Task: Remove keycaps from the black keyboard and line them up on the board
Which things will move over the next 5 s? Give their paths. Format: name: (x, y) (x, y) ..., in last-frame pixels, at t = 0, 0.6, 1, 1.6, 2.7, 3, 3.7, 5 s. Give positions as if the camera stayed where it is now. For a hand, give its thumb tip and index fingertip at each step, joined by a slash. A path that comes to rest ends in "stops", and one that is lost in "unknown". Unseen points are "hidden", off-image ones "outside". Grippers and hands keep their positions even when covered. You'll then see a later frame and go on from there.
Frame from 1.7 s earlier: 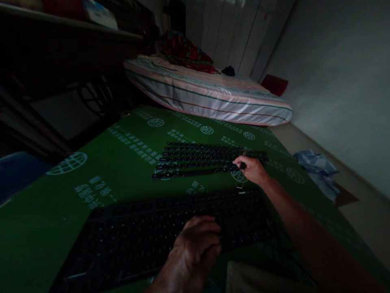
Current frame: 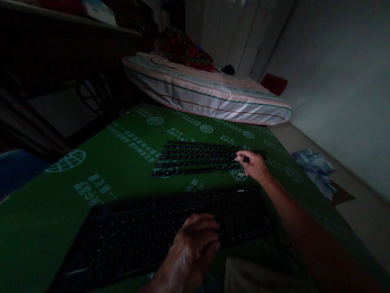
wire keycap puller with dark handle: (246, 160) (282, 192) (265, 230) (254, 230) (258, 236) (256, 236) (255, 235) (256, 222)
left hand: (216, 241)/(221, 250) (219, 242)/(223, 251) (220, 244)/(224, 250) (221, 244)/(225, 249) (222, 244)/(225, 250) (222, 245)/(225, 250) (222, 245)/(225, 249) (231, 242)/(236, 237)
right hand: (239, 158)/(236, 155) (265, 192)/(264, 193) (251, 226)/(246, 232) (241, 229)/(239, 233) (242, 239)/(243, 242) (238, 235)/(245, 252) (239, 236)/(239, 245) (237, 228)/(239, 233)

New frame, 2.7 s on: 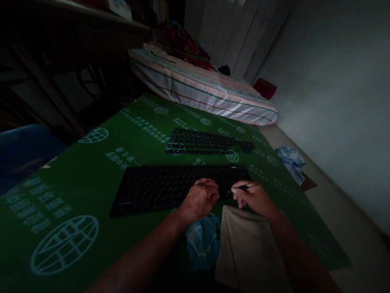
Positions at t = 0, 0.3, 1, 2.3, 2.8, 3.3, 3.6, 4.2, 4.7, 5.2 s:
wire keycap puller with dark handle: (243, 188) (242, 188) (241, 189) (242, 181) (242, 187) (243, 190) (244, 190) (248, 190) (256, 189) (256, 190)
left hand: (218, 196)/(220, 200) (219, 196)/(221, 199) (219, 196)/(221, 199) (224, 197)/(228, 194) (225, 198)/(229, 193) (226, 197)/(229, 194) (227, 197)/(230, 194) (228, 198)/(229, 195) (226, 195)/(228, 191) (229, 199)/(231, 194)
right hand: (233, 189)/(233, 194) (230, 188)/(234, 199) (230, 189)/(230, 196) (229, 185)/(230, 190) (229, 186)/(231, 192) (232, 188)/(235, 189) (233, 188)/(236, 189) (235, 187)/(238, 188) (249, 182)/(243, 181) (249, 182)/(244, 180)

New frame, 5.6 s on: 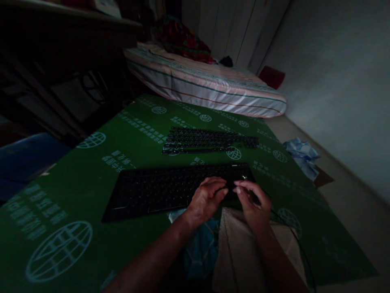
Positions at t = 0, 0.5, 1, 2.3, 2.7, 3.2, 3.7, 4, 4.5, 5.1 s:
wire keycap puller with dark handle: (254, 198) (246, 204) (245, 200) (248, 155) (247, 155) (253, 156) (249, 159) (246, 159) (246, 157) (244, 156)
black keycap: (230, 186) (225, 190) (225, 192) (239, 153) (238, 153) (242, 151) hidden hidden hidden hidden
left hand: (227, 191)/(230, 189) (223, 189)/(226, 196) (223, 192)/(227, 195) (223, 191)/(226, 189) (220, 195)/(224, 190) (222, 192)/(225, 190) (221, 193)/(224, 190) stops
right hand: (240, 190)/(239, 186) (229, 197)/(228, 197) (228, 199)/(230, 195) (240, 155)/(240, 153) (240, 155)/(239, 152) (247, 153)/(243, 149) (243, 158)/(242, 155) (242, 159)/(241, 157) (242, 157)/(243, 156) (240, 157)/(239, 155)

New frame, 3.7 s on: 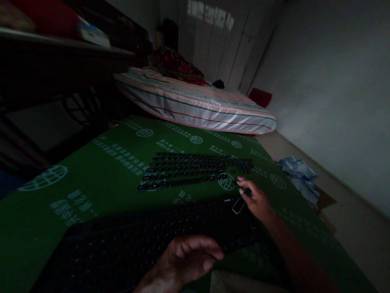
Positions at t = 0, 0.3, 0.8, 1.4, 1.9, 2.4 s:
wire keycap puller with dark handle: (247, 192) (244, 191) (244, 189) (241, 187) (240, 184) (239, 183)
right hand: (241, 191)/(239, 187) (239, 192)/(238, 190) (240, 190)/(240, 187) (237, 188)/(236, 185) (235, 185)/(234, 182) (234, 184)/(233, 180)

